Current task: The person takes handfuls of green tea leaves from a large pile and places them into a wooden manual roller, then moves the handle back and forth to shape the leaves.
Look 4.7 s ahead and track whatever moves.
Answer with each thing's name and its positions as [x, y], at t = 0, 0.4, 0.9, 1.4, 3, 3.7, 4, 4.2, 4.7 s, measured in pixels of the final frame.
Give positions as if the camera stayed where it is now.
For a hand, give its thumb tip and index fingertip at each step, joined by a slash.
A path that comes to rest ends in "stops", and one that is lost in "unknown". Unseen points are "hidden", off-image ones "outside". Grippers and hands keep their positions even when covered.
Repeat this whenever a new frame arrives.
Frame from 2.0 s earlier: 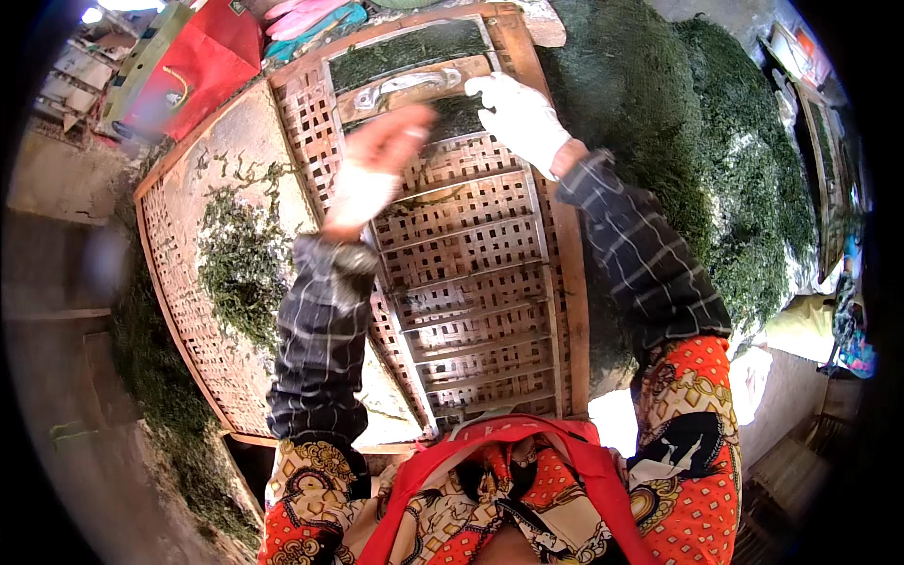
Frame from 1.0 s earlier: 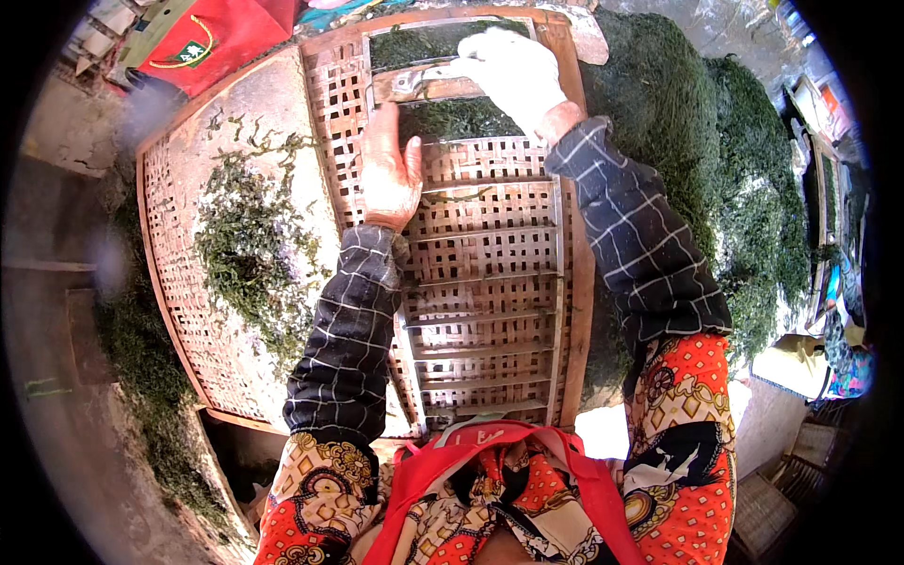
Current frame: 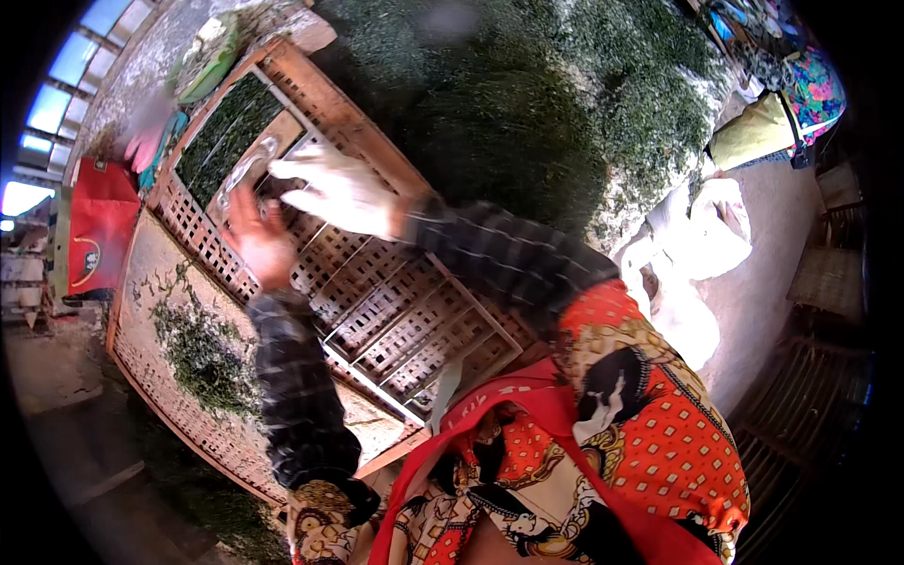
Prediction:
long bunch of green leaf strands: hidden [509, 158] [549, 30] outside outside [633, 11] [633, 17] [632, 26] [692, 27]
left hand: [277, 204]/[250, 188] [496, 166]/[497, 140] unknown
right hand: [293, 201]/[280, 168] [607, 201]/[600, 190] [629, 102]/[617, 94] outside unknown

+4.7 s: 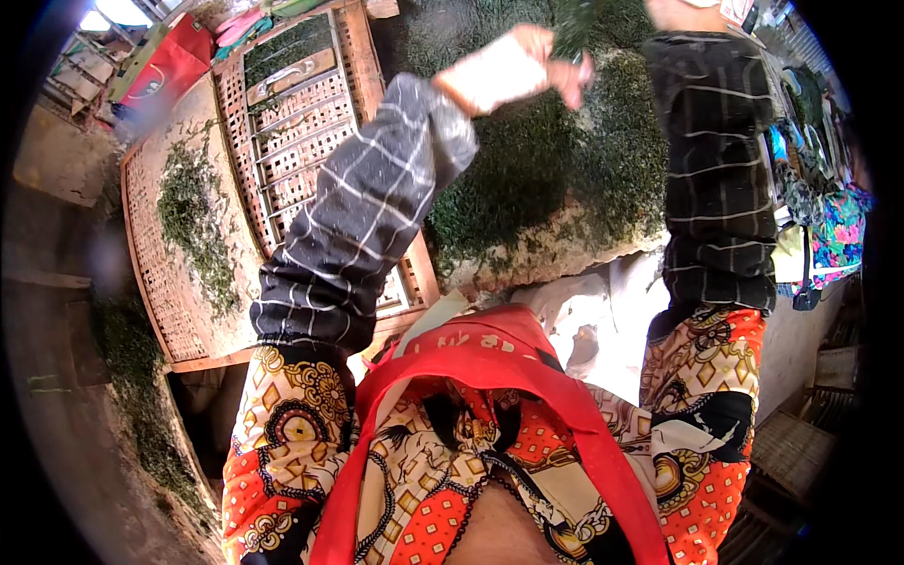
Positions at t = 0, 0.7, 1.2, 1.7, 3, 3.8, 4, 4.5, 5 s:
long bunch of green leaf strands: [582, 28] [487, 79] [373, 73] [291, 110] [323, 117] [308, 108] [296, 109] stops
small clump of green leaves: hidden hidden hidden hidden hidden hidden [630, 218] [662, 215] [636, 212]
left hand: [587, 83]/[582, 83] [416, 20]/[420, 20] [236, 38]/[286, 18] [206, 103]/[210, 102] [277, 126]/[286, 103] [290, 116]/[290, 97] stops
right hand: outside outside/[484, 11] [268, 38]/[256, 40] [276, 96]/[291, 97] [387, 150]/[376, 131] [596, 205]/[620, 207] [629, 216]/[631, 216] [668, 205]/[665, 208] [630, 207]/[646, 204]

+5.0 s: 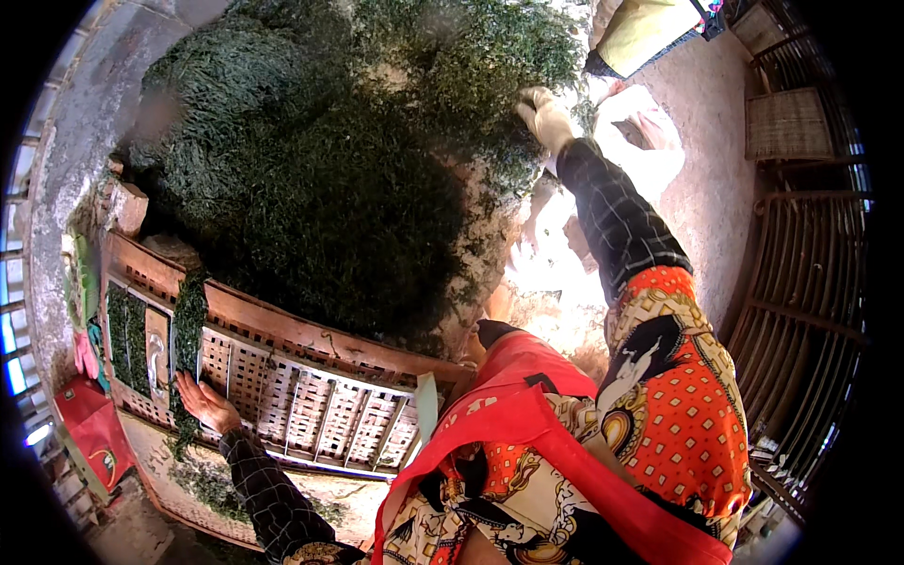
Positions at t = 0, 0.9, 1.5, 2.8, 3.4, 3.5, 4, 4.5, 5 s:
long bunch of green leaf strands: [188, 339] [203, 329] [203, 329] [211, 298] [207, 301] [205, 302] [202, 319] [198, 343] [198, 358]
small clump of green leaves: [521, 107] [493, 79] [156, 348] hidden hidden hidden hidden hidden hidden
left hand: [200, 383]/[184, 371] [204, 383]/[184, 376] [154, 370]/[156, 352] [206, 413]/[173, 400] [184, 400]/[156, 380] [189, 406]/[161, 395] [207, 388]/[184, 381] [231, 322]/[193, 308] [215, 313]/[203, 306]
right hand: [513, 111]/[521, 90] [495, 71]/[482, 55] [165, 358]/[141, 347] [208, 412]/[183, 398] [211, 411]/[207, 395] [206, 412]/[204, 399] [188, 324]/[176, 328] [191, 294]/[176, 286] [186, 365]/[169, 349]

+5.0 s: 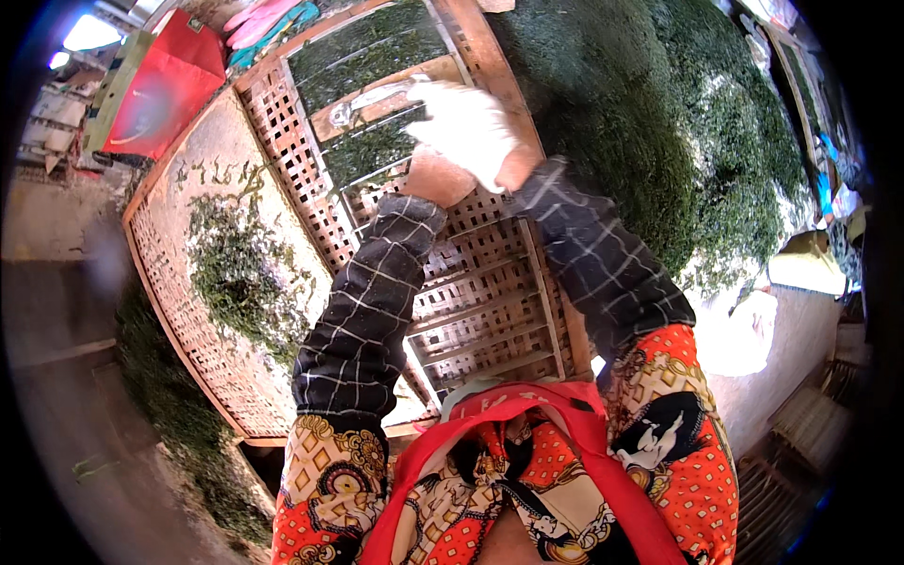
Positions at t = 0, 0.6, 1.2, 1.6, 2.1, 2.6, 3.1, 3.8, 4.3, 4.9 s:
wooden press block with metal handle: [384, 97] [384, 97] [386, 95] [374, 72] [424, 129] [388, 137] stops
long bunch of green leaf strands: hidden hidden hidden hidden hidden hidden [663, 194] [746, 90] [825, 121] [719, 174]
left hand: [474, 135]/[463, 118] [384, 165]/[357, 146] [370, 161]/[351, 140] [345, 164]/[304, 155] [378, 154]/[357, 126] [599, 235]/[628, 209] [655, 194]/[666, 182] unknown
right hand: [420, 130]/[421, 103] [418, 143]/[396, 122] [385, 121]/[372, 101] [381, 83]/[377, 75] [390, 152]/[393, 129] [609, 294]/[606, 291] [680, 297]/[675, 293] [704, 262]/[697, 260] [822, 174]/[801, 145] [757, 182]/[739, 186]

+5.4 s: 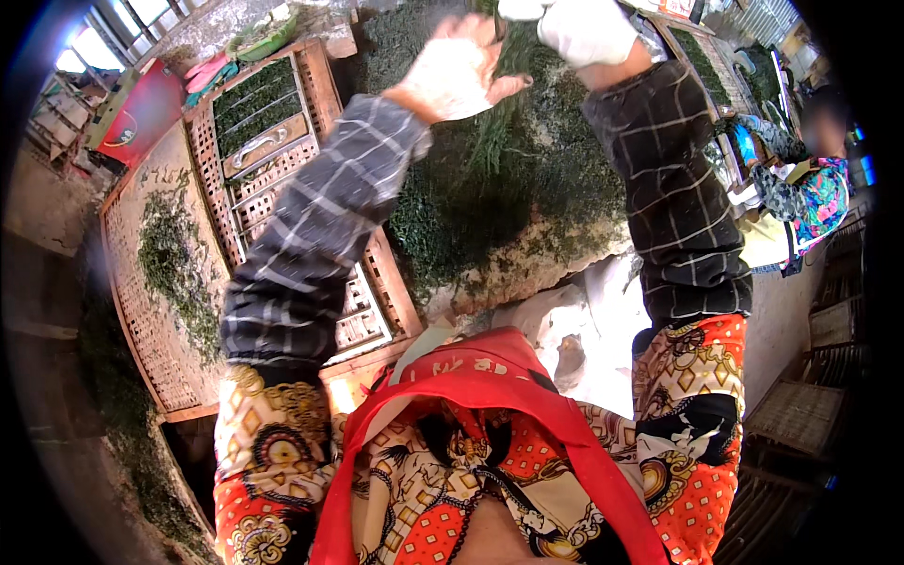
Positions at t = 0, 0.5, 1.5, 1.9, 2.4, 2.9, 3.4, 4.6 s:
long bunch of green leaf strands: [497, 99] [508, 72] [541, 32] [590, 80] [495, 166] [268, 112] [244, 185] [270, 180]
left hand: [524, 85]/[503, 52] [486, 193]/[482, 174] [563, 45]/[552, 14] [538, 159]/[526, 148] [463, 120]/[472, 145] [217, 86]/[230, 83] [184, 186]/[190, 193] [268, 207]/[269, 182]
right hand: outside outside outside outside [494, 102]/[470, 122] [271, 102]/[271, 118] [273, 167]/[289, 169] [289, 165]/[304, 169]

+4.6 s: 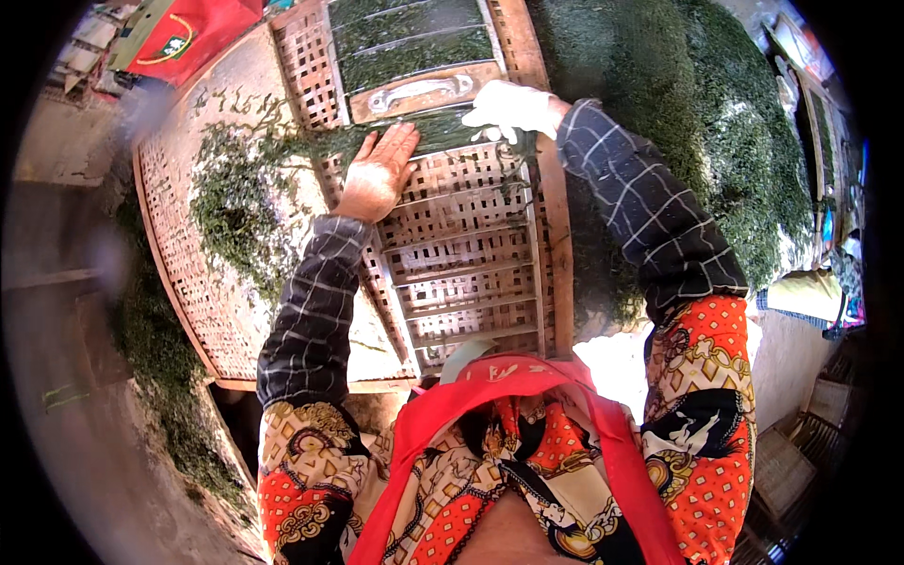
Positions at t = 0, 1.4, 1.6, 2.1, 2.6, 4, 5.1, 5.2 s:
long bunch of green leaf strands: [424, 133] [439, 113] [445, 114] [441, 115] [401, 130] [430, 130] [461, 122] [471, 121]
small clump of green leaves: hidden hidden [734, 240] [778, 237] [740, 63] hidden hidden hidden
left hand: [411, 166]/[417, 132] [424, 145]/[428, 117] [428, 144]/[432, 116] [454, 146]/[459, 116] [456, 131]/[462, 96] [356, 160]/[357, 142] [384, 159]/[378, 128] [395, 165]/[389, 135]
right hand: [464, 123]/[481, 132] [717, 238]/[735, 229] [738, 234]/[745, 228] [782, 212]/[786, 204] [749, 57]/[742, 40] [385, 184]/[374, 142] [410, 150]/[410, 135] [423, 144]/[422, 126]

